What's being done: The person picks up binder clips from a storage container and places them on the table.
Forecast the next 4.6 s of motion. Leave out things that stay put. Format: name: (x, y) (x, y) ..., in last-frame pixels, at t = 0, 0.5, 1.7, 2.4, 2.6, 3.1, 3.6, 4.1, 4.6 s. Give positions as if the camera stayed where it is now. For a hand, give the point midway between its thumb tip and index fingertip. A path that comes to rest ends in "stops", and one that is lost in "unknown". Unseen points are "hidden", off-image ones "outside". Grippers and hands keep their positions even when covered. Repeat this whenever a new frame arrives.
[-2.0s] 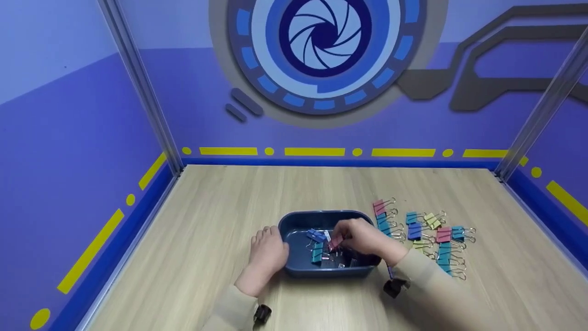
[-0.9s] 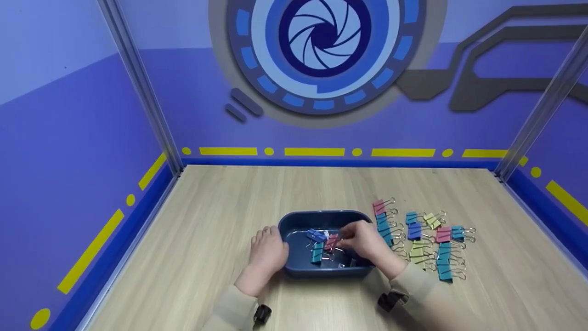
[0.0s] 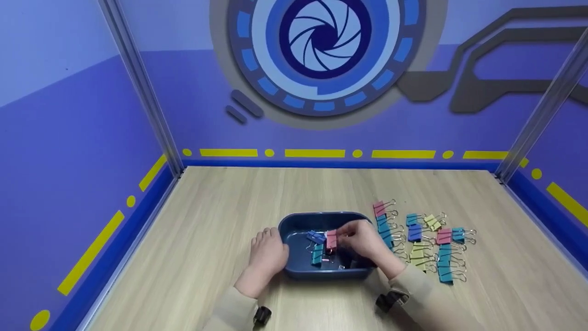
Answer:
pink binder clip: (332, 239) (341, 236) (419, 286) (421, 286) (419, 280) (420, 276) stops
right hand: (342, 241) (351, 237) (429, 287) (431, 286) (429, 280) (427, 275) (412, 247) (354, 243) (332, 249)

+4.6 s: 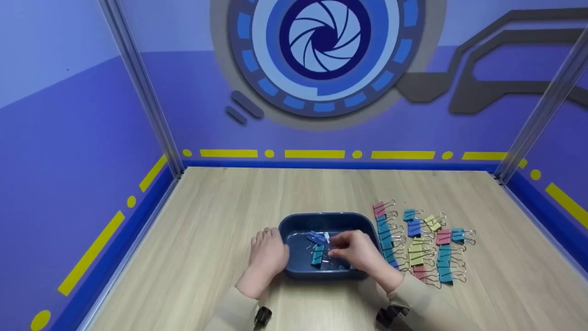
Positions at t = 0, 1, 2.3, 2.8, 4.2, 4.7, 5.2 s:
teal binder clip: (318, 255) (317, 255) (395, 260) (445, 294) (445, 283) stops
right hand: (332, 250) (328, 255) (407, 259) (455, 290) (455, 282) (456, 267) (384, 244)

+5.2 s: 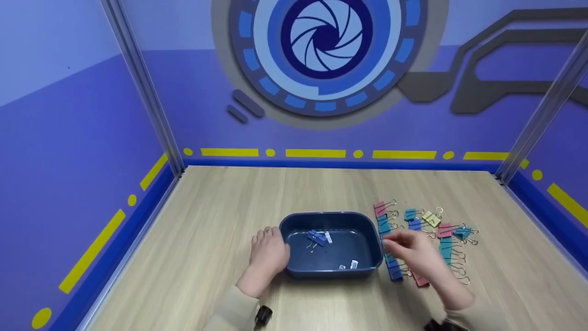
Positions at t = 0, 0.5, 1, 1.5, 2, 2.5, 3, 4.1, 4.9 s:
blue binder clip: (317, 237) (317, 237) (313, 239) (316, 240) (314, 243) (315, 243) (326, 230) (400, 288) (397, 284)
right hand: (384, 244) (325, 240) (315, 246) (326, 243) (322, 243) (323, 243) (335, 232) (408, 286) (406, 283)

